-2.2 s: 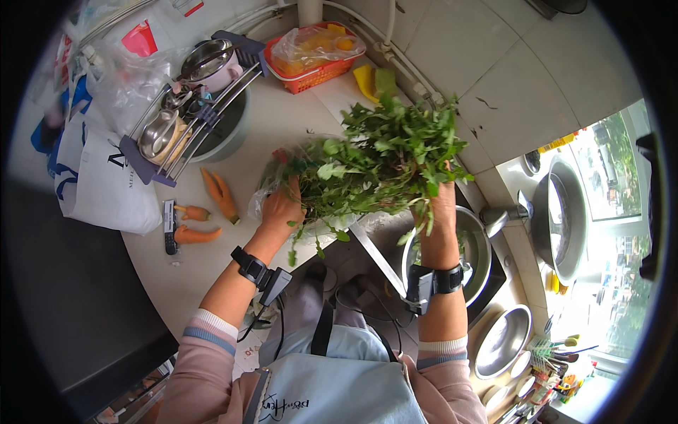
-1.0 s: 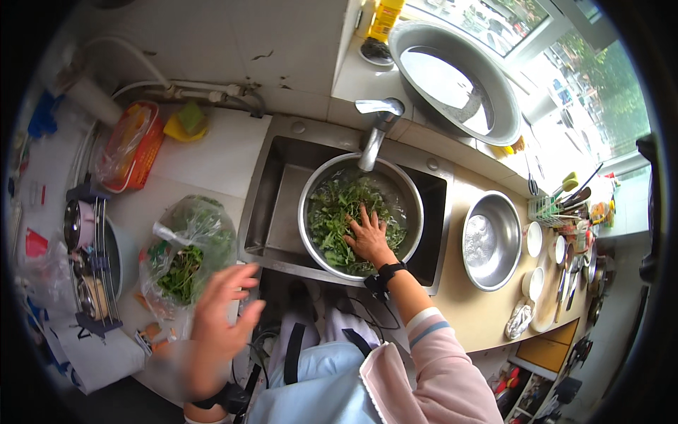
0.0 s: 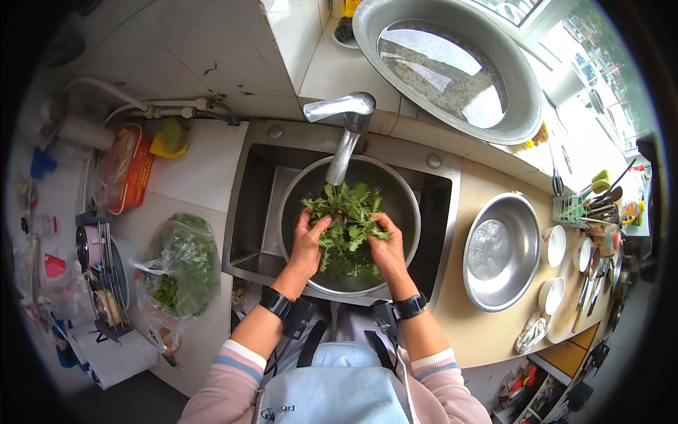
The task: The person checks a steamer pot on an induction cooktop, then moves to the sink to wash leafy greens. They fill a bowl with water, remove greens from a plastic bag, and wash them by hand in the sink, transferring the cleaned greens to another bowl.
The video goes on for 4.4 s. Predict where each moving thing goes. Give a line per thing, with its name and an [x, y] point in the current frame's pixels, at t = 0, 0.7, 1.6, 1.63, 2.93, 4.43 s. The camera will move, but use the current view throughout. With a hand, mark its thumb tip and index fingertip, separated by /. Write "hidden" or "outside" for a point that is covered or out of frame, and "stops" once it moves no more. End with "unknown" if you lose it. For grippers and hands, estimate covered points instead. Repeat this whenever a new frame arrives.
bunch of leafy greens: [345, 225] [349, 232] [354, 237] [354, 238] [346, 237] [341, 226]
left hand: [329, 218]/[326, 209] [332, 265]/[348, 252] [331, 229]/[336, 222] [332, 229]/[336, 224] [290, 248]/[291, 245] [260, 359]/[260, 351]
right hand: [366, 235]/[364, 220] [357, 239]/[370, 210] [379, 239]/[391, 223] [379, 240]/[391, 223] [361, 243]/[364, 226] [359, 220]/[347, 203]

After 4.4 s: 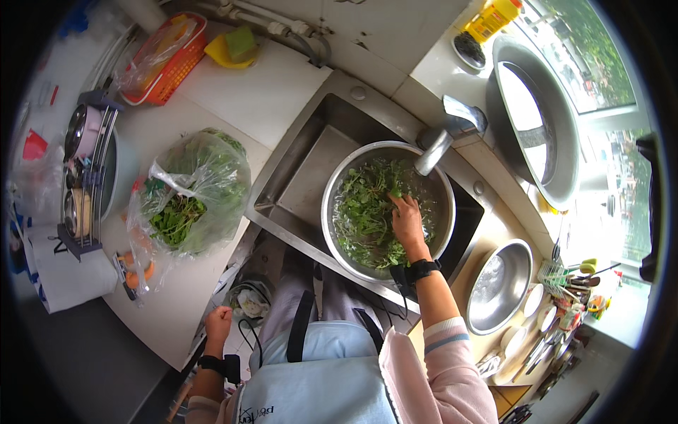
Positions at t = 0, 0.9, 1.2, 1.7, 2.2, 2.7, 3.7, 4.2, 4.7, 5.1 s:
bunch of leafy greens: [376, 210] [374, 219] [386, 219] [382, 215] [378, 218] [389, 217] [390, 219] [382, 210] [391, 210] [380, 206]
left hand: [228, 315]/[231, 307] [359, 220]/[376, 191] [396, 197]/[395, 186] [363, 203]/[377, 183] [373, 200]/[377, 185] [372, 198]/[383, 174] [373, 208]/[379, 184] [358, 211]/[364, 186] [370, 199]/[375, 181] [350, 227]/[364, 204]
right hand: [395, 210]/[391, 191] [380, 221]/[391, 196] [398, 208]/[407, 198] [397, 221]/[416, 200] [392, 220]/[406, 200] [411, 220]/[424, 204] [404, 236]/[421, 215] [386, 232]/[402, 213] [407, 233]/[421, 216] [381, 231]/[402, 203]

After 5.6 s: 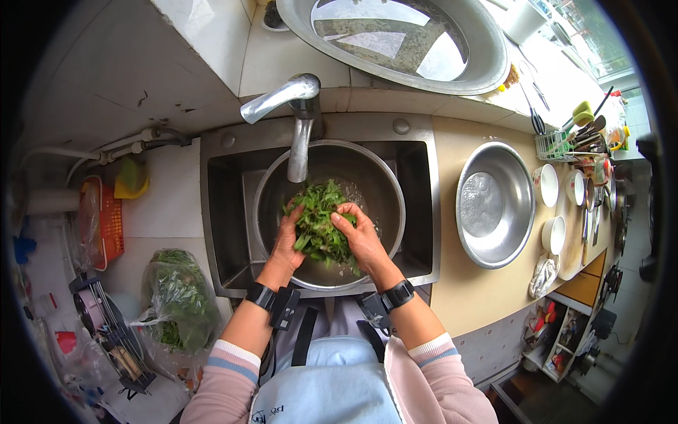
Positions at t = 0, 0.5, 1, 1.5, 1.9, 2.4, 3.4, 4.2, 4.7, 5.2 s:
bunch of leafy greens: [322, 220] [324, 216] [323, 225] [326, 217] [319, 219] [324, 220] [325, 215] [330, 220] [384, 200] [363, 220]
left hand: [303, 208]/[308, 197] [311, 234]/[301, 196] [305, 210]/[304, 202] [308, 229]/[288, 194] [312, 244]/[309, 216] [307, 218]/[302, 206] [312, 219]/[311, 200] [312, 258]/[336, 222] [270, 230]/[288, 211] [297, 219]/[304, 195]
right hand: [335, 216]/[337, 213] [339, 225]/[346, 201] [339, 215]/[342, 201] [349, 216]/[357, 190] [331, 238]/[332, 209] [345, 220]/[345, 210] [338, 229]/[336, 198] [328, 236]/[339, 200] [382, 214]/[398, 184] [364, 225]/[367, 205]

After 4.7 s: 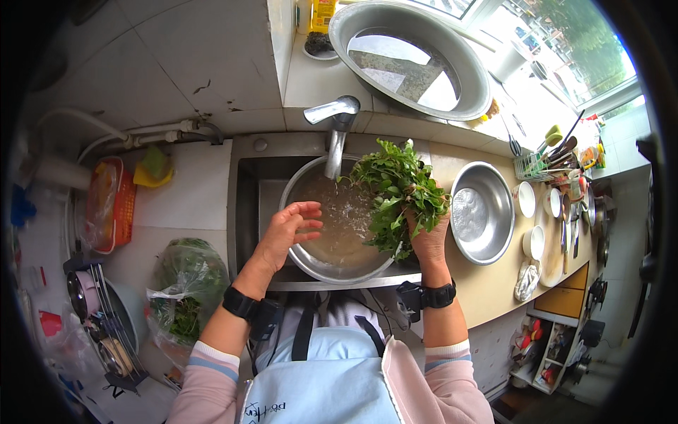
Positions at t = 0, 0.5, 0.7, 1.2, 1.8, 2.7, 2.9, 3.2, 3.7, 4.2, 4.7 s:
bunch of leafy greens: [400, 194] [381, 214] [446, 163] [423, 80] [402, 81] [400, 84] [400, 85] [401, 85] [400, 78] [391, 84] [410, 56]
left hand: [303, 219]/[318, 205] [330, 207]/[333, 193] [413, 166]/[392, 130] [391, 67]/[378, 35] [408, 110]/[389, 90] [383, 83]/[385, 69] [379, 102]/[392, 87] [378, 92]/[383, 85] [355, 68]/[381, 56] [359, 91]/[368, 85] [394, 37]/[391, 37]
right hand: [399, 206]/[412, 181] [381, 218]/[384, 202] [450, 161]/[449, 140] [447, 81]/[463, 63] [420, 110]/[416, 104] [430, 94]/[421, 83] [428, 107]/[414, 89] [430, 107]/[418, 97] [420, 77]/[413, 50] [415, 101]/[400, 85] [431, 53]/[421, 44]

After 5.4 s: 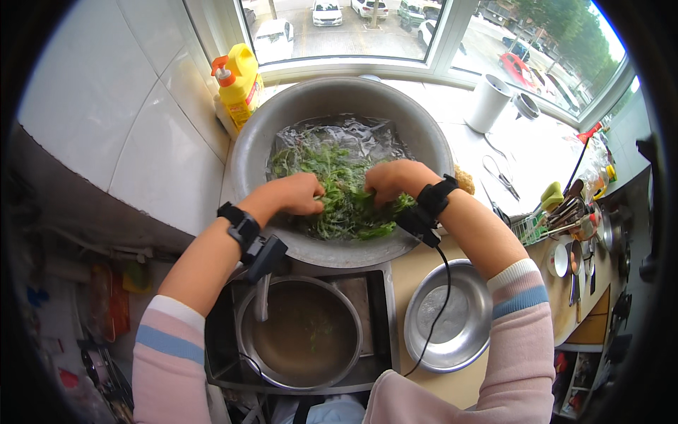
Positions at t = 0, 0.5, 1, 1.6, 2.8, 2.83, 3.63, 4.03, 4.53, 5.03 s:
bunch of leafy greens: [337, 191] [339, 186] [344, 196] [340, 185] [379, 131] [378, 138] [388, 168] [382, 152] [525, 263] [486, 360]
left hand: [316, 207]/[317, 201] [294, 182]/[315, 142] [313, 200]/[322, 183] [301, 218]/[312, 173] [356, 86]/[378, 76] [355, 88]/[380, 82] [288, 236]/[296, 195] [293, 261]/[300, 217] [296, 266]/[305, 223] [295, 260]/[304, 216]
right hand: [378, 204]/[377, 193] [360, 180]/[353, 151] [366, 204]/[367, 189] [363, 211]/[356, 149] [349, 116]/[363, 62] [350, 114]/[361, 66] [350, 141]/[359, 117] [352, 141]/[358, 118] [488, 220]/[529, 182] [447, 334]/[483, 311]

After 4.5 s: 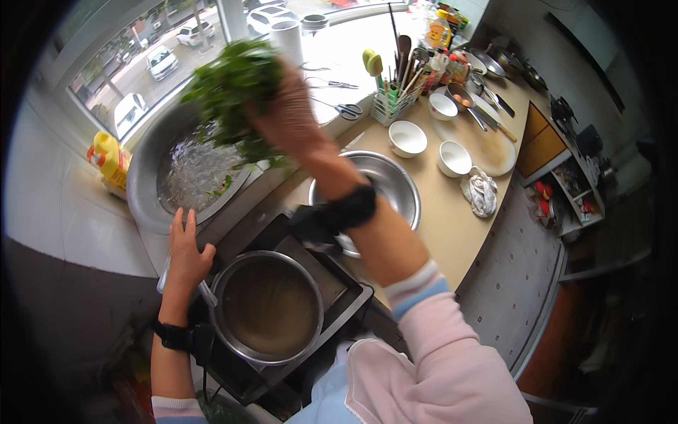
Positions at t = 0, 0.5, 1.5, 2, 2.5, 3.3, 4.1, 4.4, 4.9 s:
bunch of leafy greens: [235, 95] [434, 218] stops
small shiny steel bowl: [371, 199] [371, 199] [371, 199] [368, 203] [437, 212] stops
large gray metal basin: [193, 161] [193, 161] [193, 161] [193, 161] [195, 157] [200, 161] [221, 174] [270, 197] [328, 238]
left hand: [206, 246]/[190, 211] [204, 243]/[188, 208] [201, 243]/[186, 209] [207, 244]/[189, 210] [165, 215]/[140, 208] [152, 211]/[149, 210] [155, 221]/[153, 213] [192, 240]/[190, 228] [255, 274]/[249, 258]
right hand: [236, 103]/[244, 64] [372, 222]/[388, 183] [413, 198]/[415, 191] [407, 227]/[405, 229] [461, 246]/[459, 245] [261, 134]/[270, 134] [297, 169]/[296, 160] [361, 206]/[358, 193] [403, 267]/[401, 255]

